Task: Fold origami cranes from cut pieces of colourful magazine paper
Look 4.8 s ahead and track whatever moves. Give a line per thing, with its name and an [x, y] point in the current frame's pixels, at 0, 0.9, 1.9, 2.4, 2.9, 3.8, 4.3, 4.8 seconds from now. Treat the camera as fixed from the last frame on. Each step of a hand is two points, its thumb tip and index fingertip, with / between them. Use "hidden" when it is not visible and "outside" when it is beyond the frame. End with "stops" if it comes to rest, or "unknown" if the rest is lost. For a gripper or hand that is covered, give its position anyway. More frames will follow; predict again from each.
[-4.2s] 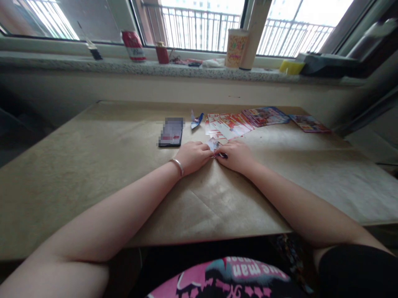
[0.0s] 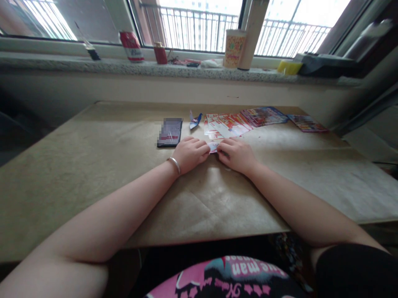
folded magazine paper sheet: [213, 147] [224, 142] [211, 158] [216, 160] [215, 158] [216, 150] [220, 147] [216, 153]
left hand: [209, 152]/[206, 154] [198, 148]/[197, 149] [206, 161]/[209, 145] [206, 161]/[210, 154] [208, 166]/[212, 154] [203, 154]/[207, 149] [204, 157]/[211, 157] [207, 163]/[213, 151]
right hand: [219, 152]/[218, 153] [240, 146]/[238, 147] [223, 157]/[222, 158] [220, 158]/[220, 152] [219, 172]/[215, 153] [228, 150]/[227, 146] [233, 146]/[230, 132] [225, 155]/[218, 152]

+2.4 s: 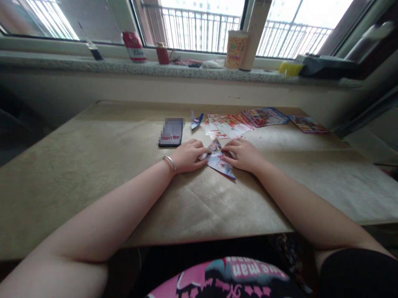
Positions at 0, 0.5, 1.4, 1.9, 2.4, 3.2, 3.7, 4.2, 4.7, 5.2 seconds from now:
folded magazine paper sheet: [217, 160] [216, 158] [217, 150] [221, 147] [217, 153] [217, 150] [215, 145] stops
left hand: [208, 161]/[211, 154] [209, 166]/[213, 154] [205, 154]/[208, 149] [205, 157]/[212, 157] [208, 163]/[214, 151] [203, 154]/[201, 155] [199, 149]/[196, 152] [200, 149]/[206, 138] [207, 155]/[215, 154] [196, 152]/[198, 155]
right hand: [221, 159]/[221, 152] [220, 172]/[216, 153] [230, 150]/[228, 146] [234, 147]/[231, 132] [227, 155]/[219, 152] [234, 154]/[222, 152] [232, 154]/[227, 152] [225, 150]/[226, 137] [222, 150]/[223, 140] [233, 152]/[226, 144]

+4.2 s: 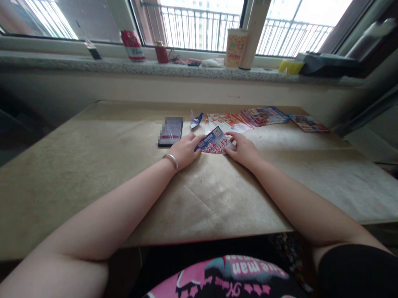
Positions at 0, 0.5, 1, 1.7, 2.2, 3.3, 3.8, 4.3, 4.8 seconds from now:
left hand: [200, 149]/[205, 138] [207, 155]/[215, 154] [195, 152]/[197, 155] [198, 151]/[197, 147] [199, 148]/[203, 143] [208, 157]/[209, 159] [207, 152]/[206, 156] [204, 151]/[200, 154] [202, 147]/[198, 149]
right hand: [225, 149]/[225, 136] [221, 149]/[223, 140] [233, 152]/[225, 143] [232, 149]/[226, 140] [231, 148]/[225, 145] [222, 159]/[217, 160] [222, 160]/[217, 160] [222, 157]/[218, 155] [221, 154]/[214, 153]

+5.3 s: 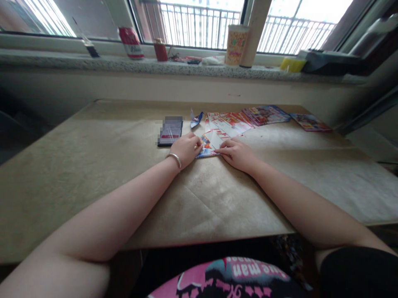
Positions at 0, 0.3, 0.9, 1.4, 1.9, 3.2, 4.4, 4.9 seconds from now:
left hand: [201, 145]/[199, 147] [204, 156]/[205, 152] [203, 153]/[204, 152] [203, 153]/[204, 152] [203, 152]/[204, 150] [208, 158]/[209, 148] [213, 161]/[213, 150] [214, 162]/[218, 150]
right hand: [221, 154]/[214, 153] [222, 155]/[215, 154] [221, 154]/[214, 153] [221, 154]/[215, 153] [223, 153]/[219, 152] [222, 151]/[215, 150] [225, 152]/[220, 152] [233, 149]/[228, 150]

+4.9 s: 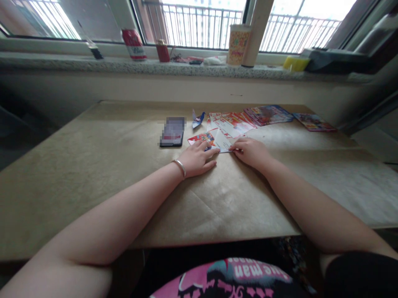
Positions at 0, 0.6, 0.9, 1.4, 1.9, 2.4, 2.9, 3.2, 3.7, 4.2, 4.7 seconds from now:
left hand: [216, 162]/[219, 151] [216, 162]/[220, 151] [215, 162]/[219, 150] [214, 161]/[219, 151] [215, 161]/[219, 150] [215, 161]/[219, 150] [215, 162]/[219, 150] [214, 162]/[220, 152] [208, 157]/[216, 155] [196, 154]/[201, 158] [200, 155]/[203, 153]
right hand: [235, 150]/[230, 151] [233, 152]/[226, 153] [238, 152]/[230, 153] [245, 151]/[238, 154] [241, 151]/[233, 153] [247, 150]/[240, 153] [231, 154]/[223, 155] [228, 155]/[223, 155] stops

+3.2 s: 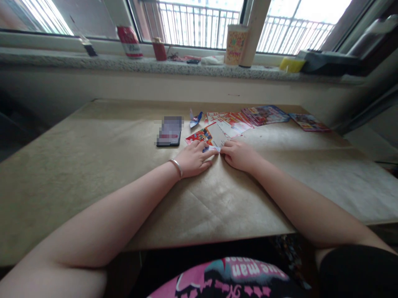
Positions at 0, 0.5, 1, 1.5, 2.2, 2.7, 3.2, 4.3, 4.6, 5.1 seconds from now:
folded magazine paper sheet: [213, 137] [213, 137] [211, 139] [212, 139] [212, 144] [214, 146] stops
left hand: [212, 162]/[218, 152] [206, 157]/[214, 154] [194, 154]/[199, 158] [197, 155]/[200, 153] [204, 152]/[204, 154] [212, 154]/[207, 156] [207, 150]/[204, 151] [212, 153]/[210, 154] [213, 155]/[211, 157] [209, 153]/[207, 155]
right hand: [226, 155]/[220, 155] [226, 154]/[222, 155] [226, 154]/[222, 155] [225, 153]/[222, 155] [219, 153]/[217, 155] [221, 156]/[220, 157] [231, 152]/[230, 153] [221, 154]/[221, 155] [217, 156]/[217, 158] [229, 157]/[230, 159]

